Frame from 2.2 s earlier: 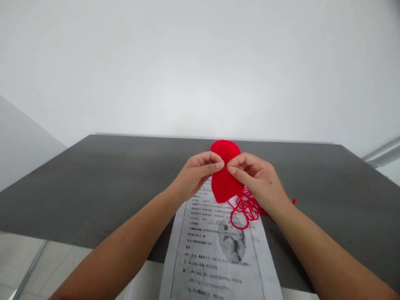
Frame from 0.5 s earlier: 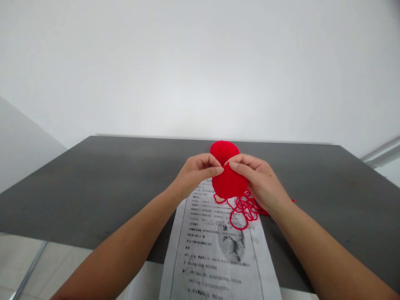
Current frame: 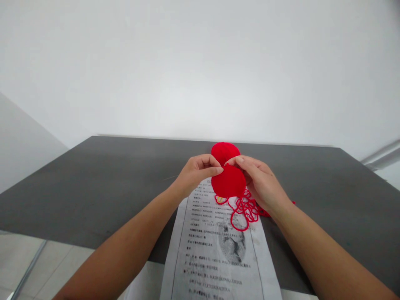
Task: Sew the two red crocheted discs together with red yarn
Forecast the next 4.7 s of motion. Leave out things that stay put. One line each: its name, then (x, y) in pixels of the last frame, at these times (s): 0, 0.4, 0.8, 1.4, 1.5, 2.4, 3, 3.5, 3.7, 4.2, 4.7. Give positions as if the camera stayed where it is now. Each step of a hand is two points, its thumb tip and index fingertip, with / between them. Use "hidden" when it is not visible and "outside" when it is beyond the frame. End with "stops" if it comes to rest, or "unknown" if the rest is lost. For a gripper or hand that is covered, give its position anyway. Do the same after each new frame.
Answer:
red crocheted disc: (229, 181) (223, 177) (216, 176) (208, 178) (208, 178) (177, 144) (203, 157) (205, 162) (209, 170) (210, 168) (206, 163)
tangle of loose red yarn: (248, 207) (248, 207) (250, 209) (257, 205) (257, 205) (260, 199) (254, 161) (254, 164) stops
printed paper pattern sheet: (219, 234) (219, 234) (219, 234) (219, 234) (219, 234) (219, 234) (219, 234) (219, 234) (219, 234) (218, 228) (221, 221)
red-handled crochet hook: hidden hidden hidden (242, 197) (242, 197) (242, 197) (242, 197) (242, 197) (247, 193) (256, 185) (262, 180)
small yellow stitch marker: (221, 200) (221, 200) (221, 200) (221, 200) (221, 200) (221, 200) (221, 200) (221, 200) (221, 200) (220, 194) (218, 190)
left hand: (226, 170)/(219, 171) (223, 166)/(217, 168) (219, 163)/(213, 165) (215, 171)/(214, 166) (214, 170)/(213, 167) (176, 140)/(175, 140) (201, 150)/(198, 151) (206, 155)/(204, 156) (211, 162)/(210, 164) (212, 161)/(209, 161) (208, 157)/(205, 158)
right hand: (233, 158)/(228, 168) (230, 159)/(230, 171) (226, 167)/(226, 177) (250, 149)/(255, 160) (257, 146)/(262, 156) (253, 154)/(253, 153) (268, 148)/(269, 146) (225, 183)/(225, 186) (222, 197)/(218, 194) (227, 182)/(222, 183) (226, 180)/(214, 176)

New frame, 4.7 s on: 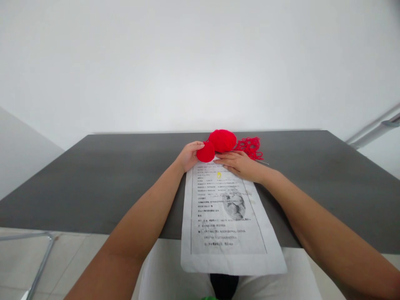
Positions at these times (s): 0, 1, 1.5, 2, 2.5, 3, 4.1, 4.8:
right hand: (225, 166)/(214, 164) (227, 176)/(227, 174) (229, 177)/(226, 174) (229, 178)/(226, 174) (228, 180)/(225, 175) (228, 180)/(222, 179) (229, 179)/(220, 175) (229, 179)/(220, 175)

